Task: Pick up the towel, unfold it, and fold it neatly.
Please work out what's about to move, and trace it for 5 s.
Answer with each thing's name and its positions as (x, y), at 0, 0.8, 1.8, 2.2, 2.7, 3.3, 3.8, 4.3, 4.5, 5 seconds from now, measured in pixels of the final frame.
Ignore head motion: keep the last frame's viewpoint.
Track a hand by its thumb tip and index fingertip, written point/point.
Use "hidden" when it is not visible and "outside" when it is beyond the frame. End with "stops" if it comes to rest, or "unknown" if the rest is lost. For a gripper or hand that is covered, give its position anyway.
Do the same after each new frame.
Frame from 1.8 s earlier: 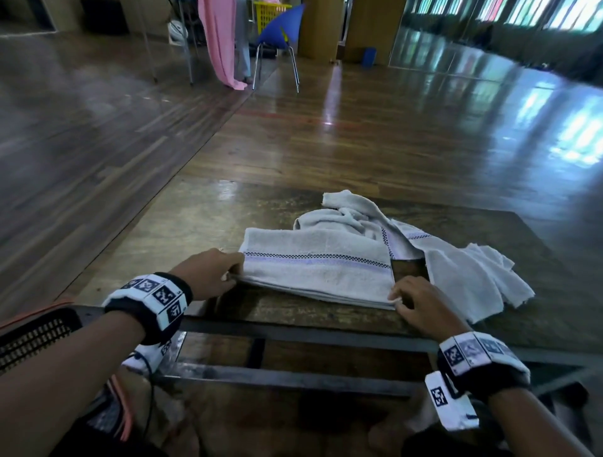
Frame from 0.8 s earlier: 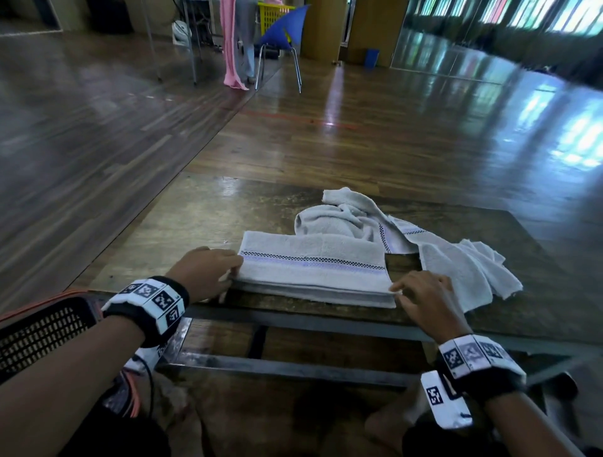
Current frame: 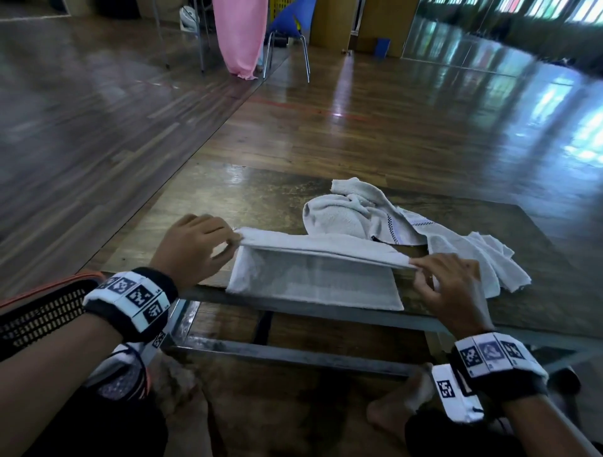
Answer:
white towel with checkered stripe: (318, 266) (318, 275) (322, 283) (315, 283) (311, 283) (280, 256) (279, 256) (281, 253) (301, 259) (304, 275)
left hand: (235, 244)/(233, 247) (233, 273)/(236, 264) (302, 267)/(305, 253) (297, 268)/(284, 240) (300, 317)/(296, 281) (255, 251)/(250, 232) (285, 329)/(291, 304) (296, 315)/(295, 308) (321, 307)/(320, 301) (286, 276)/(284, 276)
right hand: (418, 275)/(411, 266) (409, 305)/(406, 293) (358, 258)/(354, 250) (339, 277)/(347, 255) (369, 271)/(379, 252) (338, 281)/(335, 273) (340, 281)/(346, 277) (343, 279)/(349, 280) (378, 263)/(375, 256) (372, 260)/(365, 241)

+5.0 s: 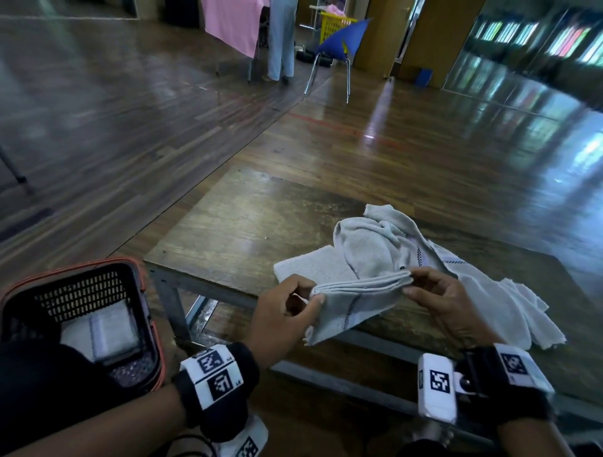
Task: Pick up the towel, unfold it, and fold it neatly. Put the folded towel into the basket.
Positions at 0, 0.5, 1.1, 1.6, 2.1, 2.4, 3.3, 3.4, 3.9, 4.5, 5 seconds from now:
white towel with checkered stripe: (337, 297) (326, 287) (319, 288) (318, 312) (340, 311) (341, 312) (354, 307) (352, 307) (347, 307) (354, 314) (357, 406)
left hand: (321, 295)/(319, 296) (279, 262)/(280, 269) (284, 260)/(282, 258) (298, 261)/(298, 263) (324, 256)/(326, 259) (334, 266)/(335, 267) (352, 295)/(344, 273) (349, 295)/(342, 269) (318, 288)/(304, 292) (333, 294)/(323, 299) (322, 386)/(324, 378)
right hand: (406, 293)/(400, 272) (347, 241)/(343, 240) (333, 246)/(335, 246) (351, 287)/(352, 279) (377, 286)/(378, 280) (376, 285)/(378, 283) (362, 292)/(373, 279) (362, 296)/(378, 276) (376, 306)/(380, 315) (384, 313)/(385, 305) (399, 412)/(387, 390)

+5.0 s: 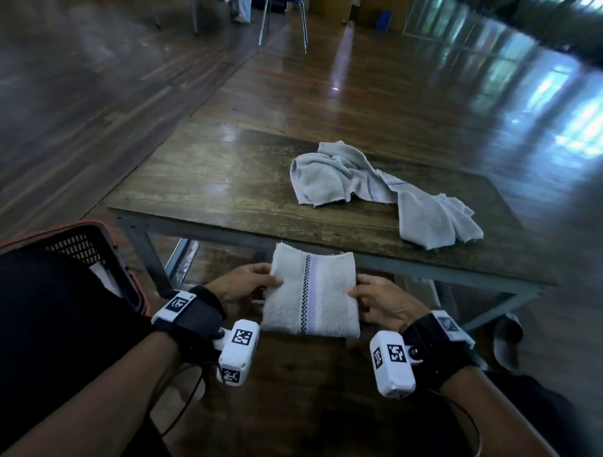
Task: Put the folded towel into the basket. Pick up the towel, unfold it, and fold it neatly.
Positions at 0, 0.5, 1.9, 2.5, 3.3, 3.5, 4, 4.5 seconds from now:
white towel with checkered stripe: (312, 292) (259, 228) (72, 289) stops
left hand: (283, 283)/(284, 276) (209, 210)/(213, 208) (40, 298)/(44, 301) (45, 297)/(38, 293) (66, 290)/(51, 280) (60, 292)/(52, 304) outside outside/(134, 13)
right hand: (346, 294)/(337, 281) (309, 208)/(299, 201) (98, 272)/(96, 278) (99, 271)/(105, 269) (85, 286)/(88, 266) (81, 294)/(99, 292) (12, 127)/(56, 137) (268, 60)/(283, 66)

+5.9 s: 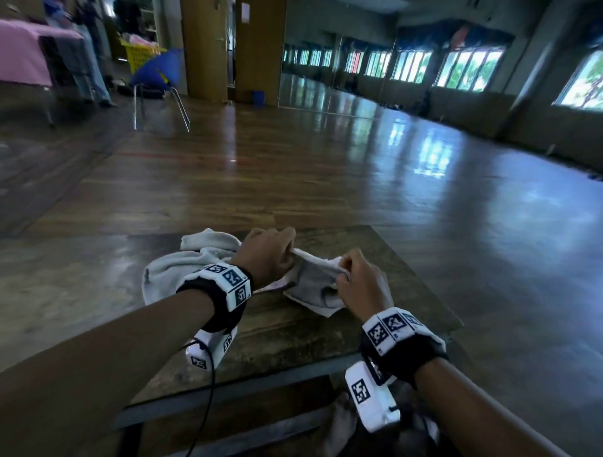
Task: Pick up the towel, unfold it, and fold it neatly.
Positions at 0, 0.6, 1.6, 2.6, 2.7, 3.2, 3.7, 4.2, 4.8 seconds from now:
white towel with checkered stripe: (311, 281) outside hidden hidden hidden hidden hidden hidden hidden
left hand: (289, 254)/(286, 251) (59, 35)/outside unknown
right hand: (343, 273)/(341, 271) (190, 26)/(206, 48) outside outside outside outside outside unknown

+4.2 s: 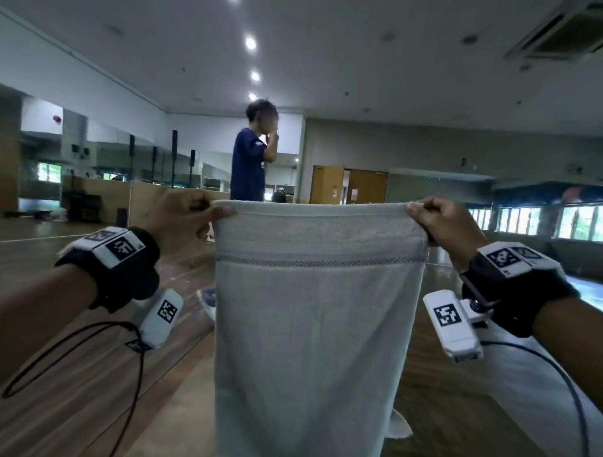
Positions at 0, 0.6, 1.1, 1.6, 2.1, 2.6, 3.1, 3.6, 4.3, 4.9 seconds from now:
white towel with checkered stripe: (311, 330) (316, 318) (327, 349) (316, 439) (317, 432) (317, 434) stops
left hand: (231, 210)/(221, 216) (263, 196)/(260, 193) (275, 253)/(273, 254) (250, 456)/(255, 456) (258, 446)/(264, 445) outside/(258, 453) outside outside outside outside
right hand: (406, 202)/(406, 211) (410, 209)/(411, 211) (409, 262)/(407, 261) outside outside outside outside outside outside outside

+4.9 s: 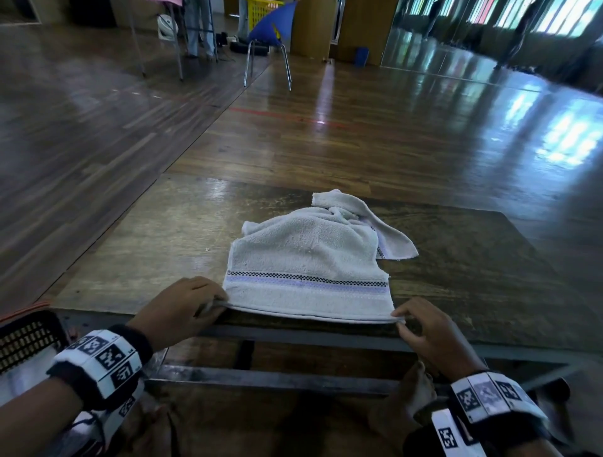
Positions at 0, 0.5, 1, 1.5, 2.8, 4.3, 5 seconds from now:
white towel with checkered stripe: (307, 267) (310, 287) (309, 273) (293, 282) (293, 285) (298, 346) (295, 306)
left hand: (224, 312)/(227, 305) (187, 247)/(186, 245) (176, 132)/(177, 147) (199, 291)/(198, 293) (204, 306)/(207, 305) (193, 290)/(202, 288) (292, 307)/(297, 278)
right hand: (397, 330)/(392, 319) (438, 286)/(434, 267) (455, 174)/(452, 172) (388, 311)/(383, 304) (380, 329)/(374, 313) (408, 303)/(398, 294) (311, 302)/(312, 281)

